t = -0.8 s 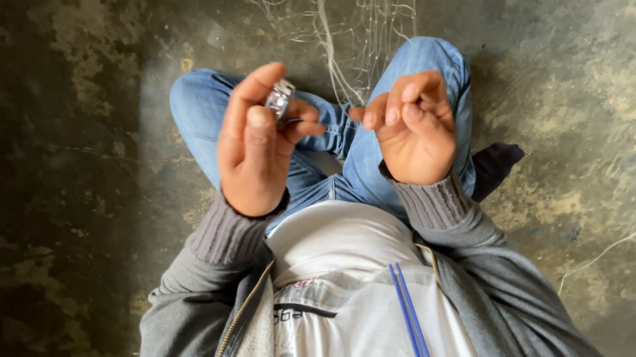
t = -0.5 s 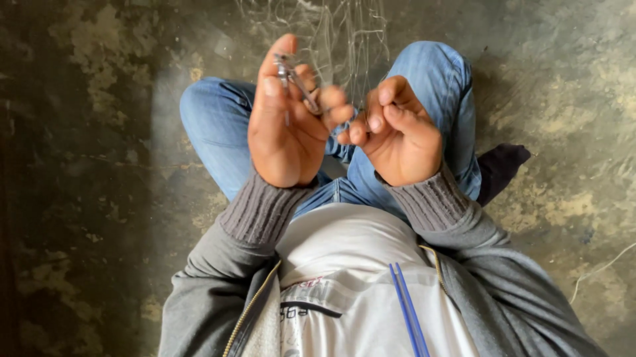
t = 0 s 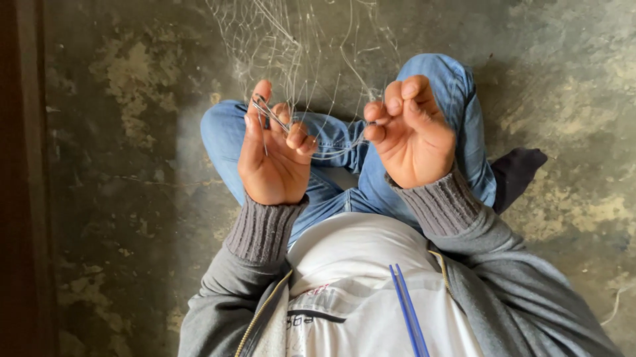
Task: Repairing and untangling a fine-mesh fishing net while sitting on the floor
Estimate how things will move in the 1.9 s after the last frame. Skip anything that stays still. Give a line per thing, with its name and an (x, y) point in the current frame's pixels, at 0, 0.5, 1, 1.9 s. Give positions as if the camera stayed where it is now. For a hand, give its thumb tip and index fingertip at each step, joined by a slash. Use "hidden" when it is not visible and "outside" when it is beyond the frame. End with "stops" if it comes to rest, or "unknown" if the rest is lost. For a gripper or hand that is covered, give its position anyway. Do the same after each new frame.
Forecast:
silver nail clipper: (269, 112) (271, 125) (321, 162) (362, 147)
white fine-mesh fishing net: (303, 64) (335, 52) (342, 55) (351, 53)
left hand: (252, 119)/(264, 85) (255, 124)/(272, 109) (334, 176)/(329, 150) (370, 160)/(355, 133)
right hand: (407, 105)/(407, 95) (408, 118)/(411, 109) (419, 125)/(425, 122) (421, 143)/(425, 143)

